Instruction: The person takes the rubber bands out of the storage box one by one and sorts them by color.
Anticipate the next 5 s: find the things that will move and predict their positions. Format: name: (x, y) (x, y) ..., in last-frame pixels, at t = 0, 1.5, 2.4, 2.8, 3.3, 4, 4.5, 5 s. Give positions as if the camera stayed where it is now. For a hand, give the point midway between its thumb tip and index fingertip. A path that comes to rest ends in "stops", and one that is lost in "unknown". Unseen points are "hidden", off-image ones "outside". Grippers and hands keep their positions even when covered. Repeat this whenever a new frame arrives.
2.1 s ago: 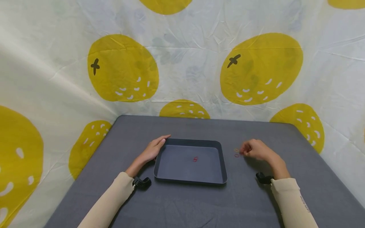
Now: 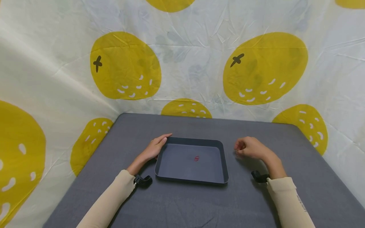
red rubber band: (197, 157) (197, 157) (198, 155) (201, 151) (216, 146) (243, 151) (251, 155) (252, 157)
right hand: (241, 153) (202, 158) (202, 155) (205, 151) (221, 147) (249, 153) (257, 158) (257, 158)

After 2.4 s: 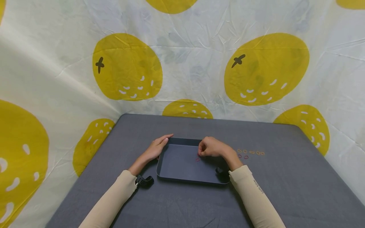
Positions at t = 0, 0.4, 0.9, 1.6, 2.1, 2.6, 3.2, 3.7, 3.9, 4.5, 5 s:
red rubber band: (200, 156) (202, 151) (217, 146) (244, 152) (253, 156) stops
right hand: (204, 156) (206, 151) (222, 147) (251, 154) (259, 159) (258, 159) (257, 156) (233, 149) (222, 147) (203, 157) (203, 161)

